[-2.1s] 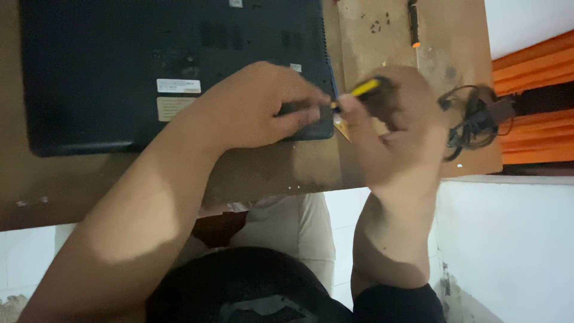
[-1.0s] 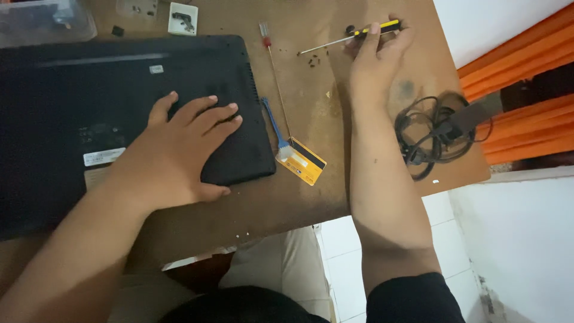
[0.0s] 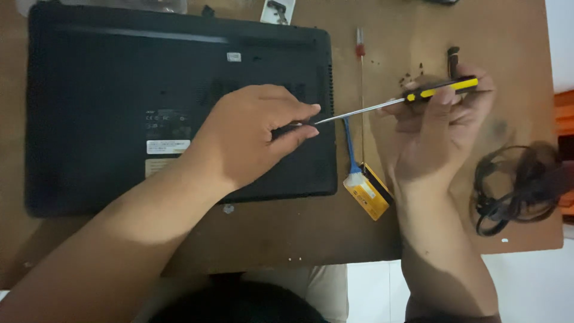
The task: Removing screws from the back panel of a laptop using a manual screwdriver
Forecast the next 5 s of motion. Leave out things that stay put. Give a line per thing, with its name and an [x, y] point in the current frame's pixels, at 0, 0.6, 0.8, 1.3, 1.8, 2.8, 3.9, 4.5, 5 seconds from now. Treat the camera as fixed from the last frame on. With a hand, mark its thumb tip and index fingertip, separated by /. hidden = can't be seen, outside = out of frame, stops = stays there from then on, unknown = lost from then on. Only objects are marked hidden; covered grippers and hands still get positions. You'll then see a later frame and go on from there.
yellow and black screwdriver: [408, 97] [403, 119] [398, 125] [392, 123] [392, 123] [437, 118] [360, 117] [359, 107] [379, 98]
small black screw: [313, 124] hidden hidden hidden hidden hidden [249, 117] [258, 111] [285, 96]
left hand: [311, 131]/[317, 108] [274, 80]/[281, 83] [274, 77]/[283, 82] [275, 77]/[283, 84] [273, 80]/[280, 82] [272, 83]/[286, 68] [215, 48]/[264, 45] [218, 52]/[270, 49] [283, 103]/[284, 82]
right hand: [449, 88]/[457, 77] [445, 129]/[472, 120] [434, 136]/[466, 135] [423, 130]/[457, 137] [426, 136]/[456, 137] [494, 137]/[504, 119] [389, 120]/[414, 112] [394, 107]/[408, 96] [413, 102]/[425, 94]

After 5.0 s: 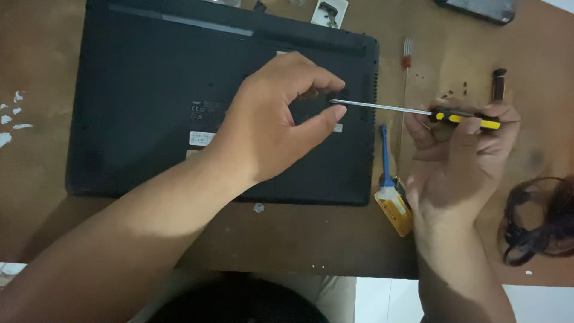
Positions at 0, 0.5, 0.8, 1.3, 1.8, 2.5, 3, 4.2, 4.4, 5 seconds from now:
yellow and black screwdriver: [432, 114] [448, 127] [453, 131] [451, 131] [454, 129] [456, 62] [377, 90] [406, 162] [405, 173] [413, 182]
small black screw: [331, 100] [336, 99] [339, 98] [339, 98] [341, 96] [325, 103] [277, 142] hidden hidden hidden
left hand: [339, 108]/[340, 87] [329, 94]/[339, 77] [329, 94]/[337, 79] [331, 96]/[337, 84] [324, 85]/[334, 72] [278, 85]/[276, 19] [253, 90]/[248, 21] [246, 71]/[244, 22] stops
right hand: [473, 123]/[483, 115] [492, 140]/[510, 134] [495, 143]/[517, 141] [491, 143]/[516, 139] [496, 144]/[517, 141] [533, 32]/[559, 17] [417, 68]/[400, 51] [447, 174]/[401, 153] [465, 186]/[404, 160] [428, 175]/[399, 169]

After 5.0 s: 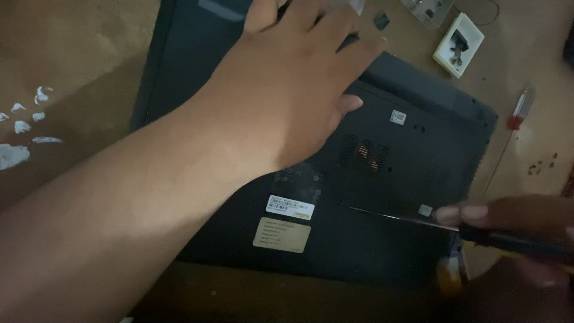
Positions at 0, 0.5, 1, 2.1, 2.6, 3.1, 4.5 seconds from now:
yellow and black screwdriver: [464, 231] [461, 230] [468, 213] [461, 215] [467, 216] [476, 216] [449, 222]
left hand: [357, 96]/[381, 35] [357, 94]/[380, 31] [354, 92]/[379, 30] [337, 197]/[395, 60] [336, 200]/[396, 64] [334, 184]/[393, 56] [335, 173]/[391, 58]
right hand: [488, 234]/[447, 209] [552, 225]/[470, 203] [569, 202]/[479, 197] [536, 220]/[469, 204] unknown

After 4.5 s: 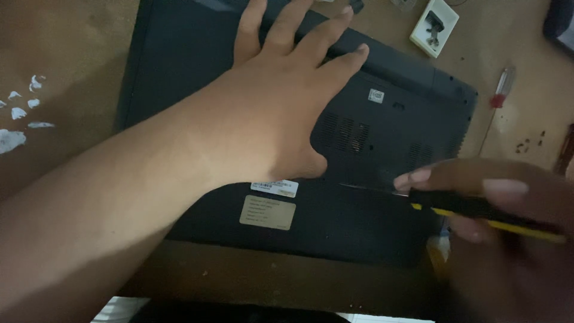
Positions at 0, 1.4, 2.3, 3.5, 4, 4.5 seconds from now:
yellow and black screwdriver: [430, 200] [408, 203] [418, 218] [407, 212] outside outside
left hand: [321, 160]/[365, 46] [347, 201]/[351, 194] [349, 190]/[321, 187] [341, 186]/[321, 187] [326, 101]/[368, 89] [317, 95]/[359, 31]
right hand: [485, 185]/[420, 182] [416, 222]/[423, 166] [451, 225]/[442, 179] [396, 230]/[421, 167] outside outside

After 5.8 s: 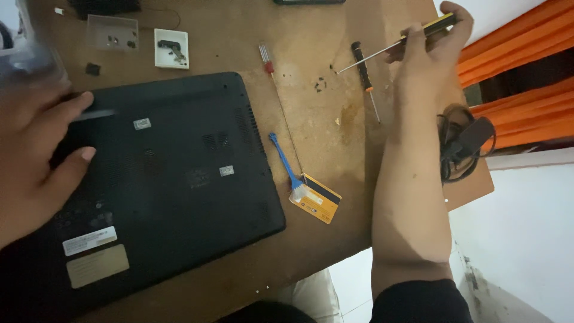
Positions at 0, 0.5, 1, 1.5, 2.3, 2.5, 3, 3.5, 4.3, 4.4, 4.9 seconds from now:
yellow and black screwdriver: [403, 41] [346, 82] [252, 111] [252, 113] [261, 123] [261, 124] [259, 126] [263, 128] [331, 116] [345, 121] [326, 132]
small black screw: [336, 73] [271, 152] [180, 158] [187, 162] [189, 161] [190, 164] [186, 162] [189, 160] hidden hidden hidden
left hand: [90, 149]/[85, 89] [91, 152]/[87, 92] [96, 147]/[88, 90] [94, 146]/[84, 92] [95, 147]/[83, 92] [93, 145]/[83, 92] [95, 147]/[82, 92] [93, 147]/[82, 93] [98, 159]/[91, 96] [94, 160]/[87, 95] [88, 156]/[84, 93]
right hand: [422, 31]/[442, 9] [357, 53]/[376, 31] [258, 98]/[279, 82] [253, 100]/[275, 84] [269, 113]/[282, 94] [268, 116]/[283, 97] [266, 118]/[282, 101] [269, 118]/[291, 102] [333, 106]/[346, 103] [346, 112]/[357, 106] [339, 135]/[350, 94]

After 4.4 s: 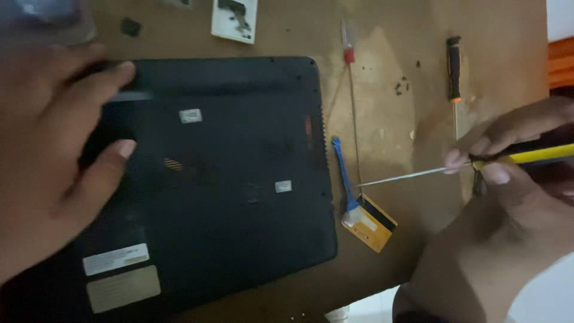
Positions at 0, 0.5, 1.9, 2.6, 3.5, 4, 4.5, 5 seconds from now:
yellow and black screwdriver: [474, 163] [434, 165] [485, 127] [461, 163] [461, 159] [452, 161] [431, 166] [422, 170]
left hand: [130, 147]/[127, 61] [122, 141]/[124, 58] [334, 178]/[323, 195] [337, 190]/[335, 194] [335, 191]/[333, 197] [329, 194]/[335, 182] [307, 165]/[323, 135] [306, 164]/[322, 134]
right hand: [486, 154]/[497, 147] [447, 171]/[496, 129] [484, 119]/[565, 83] [468, 153]/outside [468, 141]/[566, 94] [441, 145]/[534, 103] [431, 156]/[510, 106] [416, 163]/[495, 115]

